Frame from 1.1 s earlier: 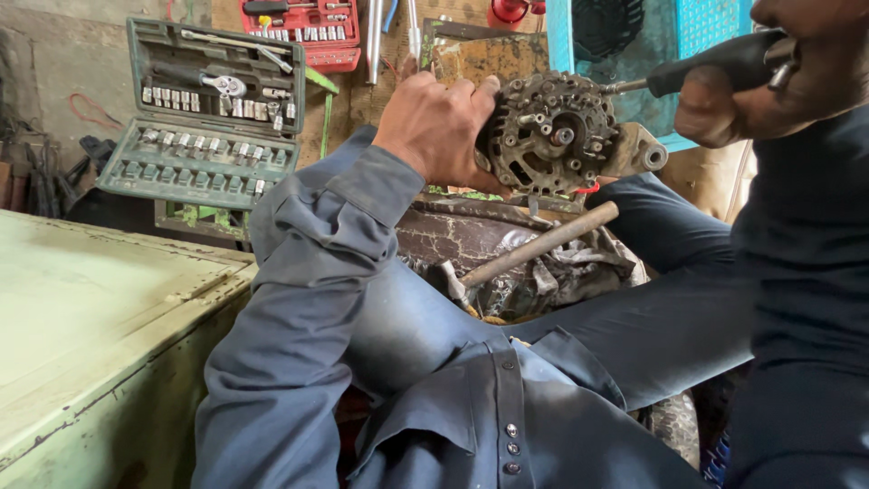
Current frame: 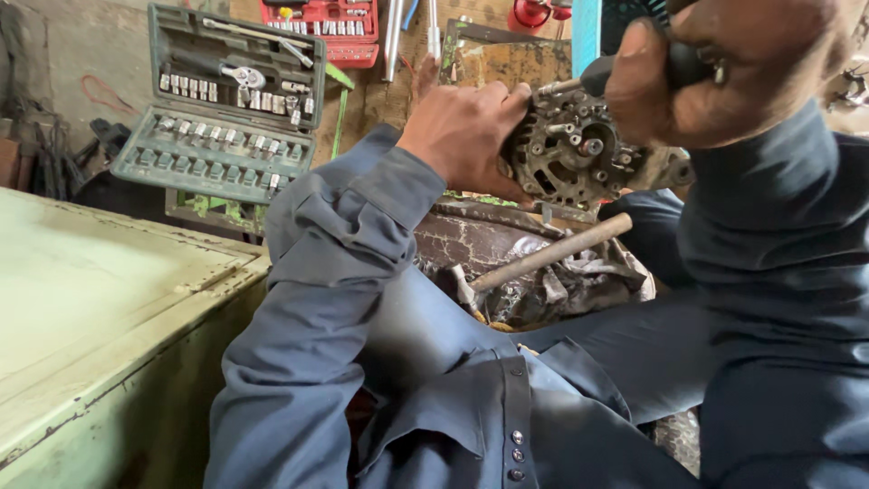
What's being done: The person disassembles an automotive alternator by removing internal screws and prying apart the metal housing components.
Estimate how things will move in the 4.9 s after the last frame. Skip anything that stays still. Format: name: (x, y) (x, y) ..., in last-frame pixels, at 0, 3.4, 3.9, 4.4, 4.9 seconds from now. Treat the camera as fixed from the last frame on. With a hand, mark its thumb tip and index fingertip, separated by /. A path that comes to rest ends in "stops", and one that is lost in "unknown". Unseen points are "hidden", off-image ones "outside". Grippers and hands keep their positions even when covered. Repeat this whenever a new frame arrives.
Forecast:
black-handled socket driver: (638, 68) hidden hidden (764, 208) (700, 244)

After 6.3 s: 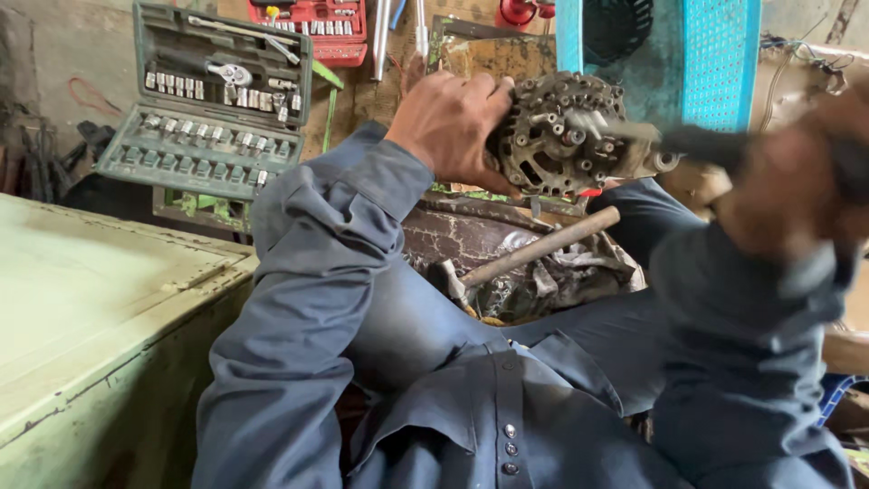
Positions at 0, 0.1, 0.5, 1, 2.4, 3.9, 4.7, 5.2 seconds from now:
black-handled socket driver: (706, 144) (656, 58) hidden hidden hidden hidden (572, 220) (584, 198)
metal alternator: (568, 133) (569, 132) (569, 134) (567, 133) (567, 133) (557, 126) (516, 153) (560, 128)
right hand: (703, 137)/(778, 113) (666, 44)/(737, 15) unknown

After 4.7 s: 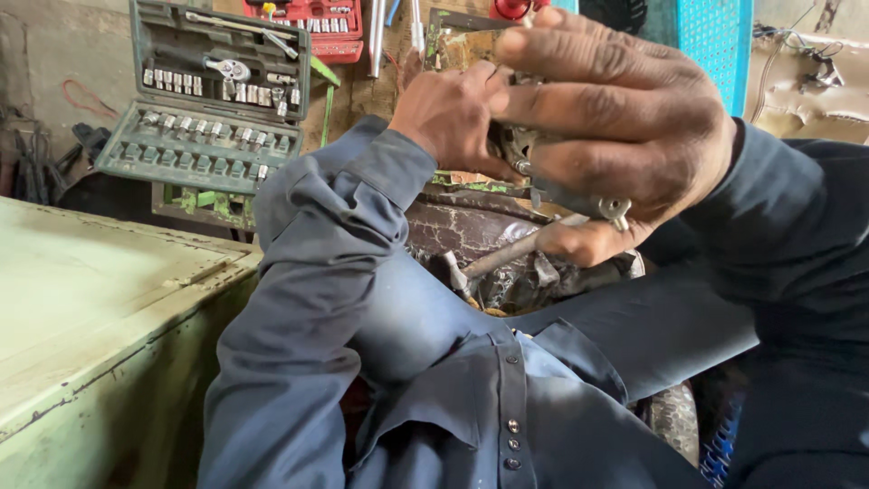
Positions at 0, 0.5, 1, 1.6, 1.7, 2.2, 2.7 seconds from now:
black-handled socket driver: (577, 198) (590, 176) (574, 172) (767, 193) (741, 205) (695, 201) (695, 185)
metal alternator: (519, 143) (562, 116) (562, 112) (565, 117) (563, 120) (577, 118) (565, 119)
left hand: (516, 184)/(507, 76) (515, 188)/(496, 64) (515, 184)/(492, 62) (507, 189)/(495, 70) (509, 192)/(498, 67) (514, 186)/(543, 15) (510, 184)/(512, 34)
right hand: (554, 223)/(558, 149) (551, 172)/(626, 139) (580, 130)/(638, 134) (771, 158)/(856, 155) (743, 177)/(824, 172) (667, 220)/(731, 170) (687, 191)/(754, 147)

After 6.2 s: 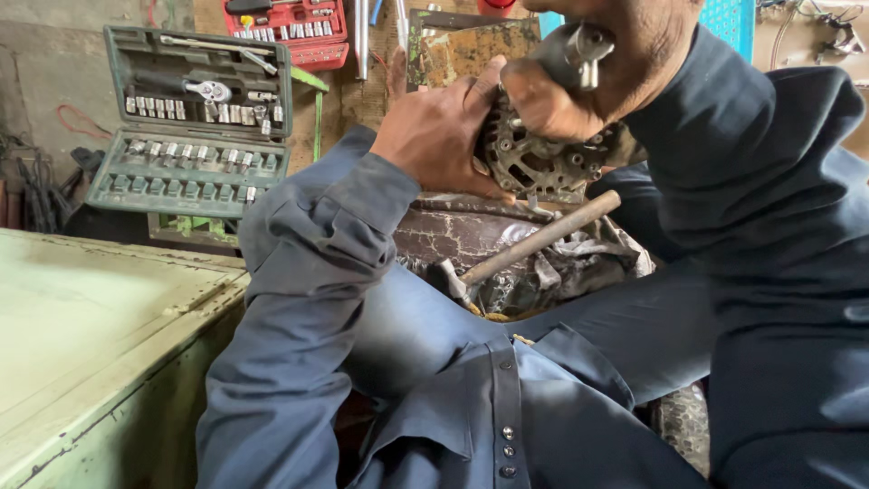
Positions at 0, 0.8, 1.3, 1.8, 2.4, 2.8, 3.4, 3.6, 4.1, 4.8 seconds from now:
black-handled socket driver: hidden hidden (562, 189) (551, 210) (553, 206) (688, 205) (711, 194) (699, 205) (696, 192) (695, 178)
metal alternator: (546, 149) (551, 135) (538, 130) (524, 133) (529, 127) (556, 127) (557, 129) (555, 128) (554, 130) (557, 123)
left hand: (498, 204)/(494, 55) (504, 201)/(489, 54) (508, 199)/(493, 57) (508, 198)/(490, 55) (508, 197)/(481, 68) (507, 200)/(486, 66) (500, 202)/(489, 65) (503, 200)/(487, 66) (498, 203)/(486, 64) (506, 194)/(487, 54)

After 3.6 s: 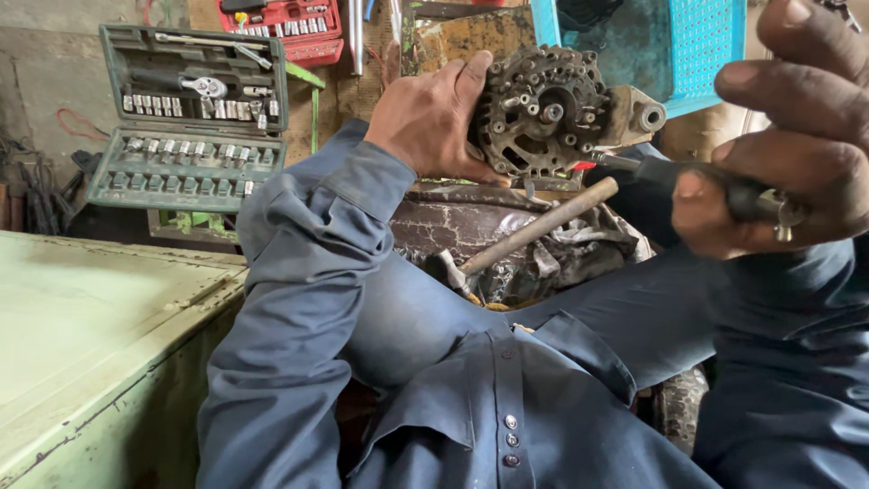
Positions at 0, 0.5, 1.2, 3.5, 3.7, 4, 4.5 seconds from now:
black-handled socket driver: (693, 183) (689, 170) (687, 156) hidden hidden (675, 19) (611, 30)
right hand: (702, 176)/(746, 137) (687, 152)/(757, 126) (679, 134)/(731, 116) unknown

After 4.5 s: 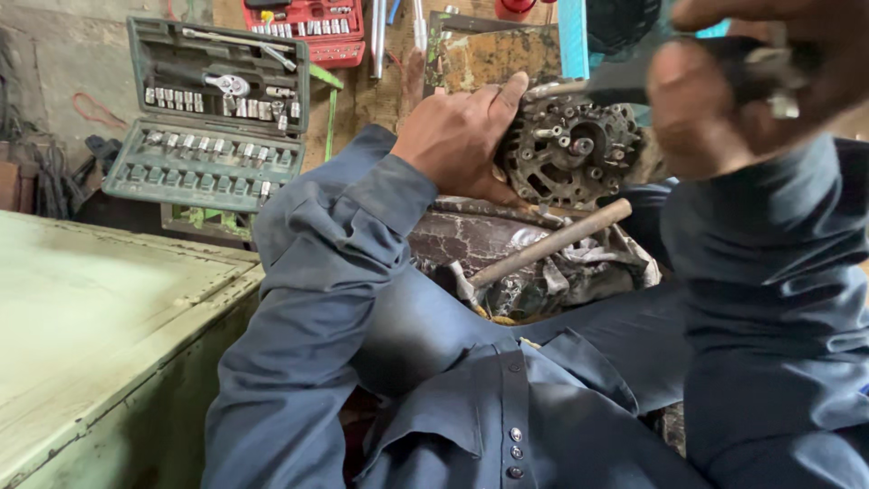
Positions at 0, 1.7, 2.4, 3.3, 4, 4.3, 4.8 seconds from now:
black-handled socket driver: (659, 76) (616, 40) (595, 89) (604, 203) (564, 230) (571, 224) (740, 221)
metal alternator: (576, 144) (575, 144) (562, 153) (573, 138) (554, 138) (561, 130) (569, 136)
right hand: (678, 98)/(701, 83) (605, 97)/(610, 60) (621, 109)/(640, 79) (614, 192)/(634, 155) (537, 270)/(576, 178) (537, 244)/(582, 165) (725, 215)/(763, 190)

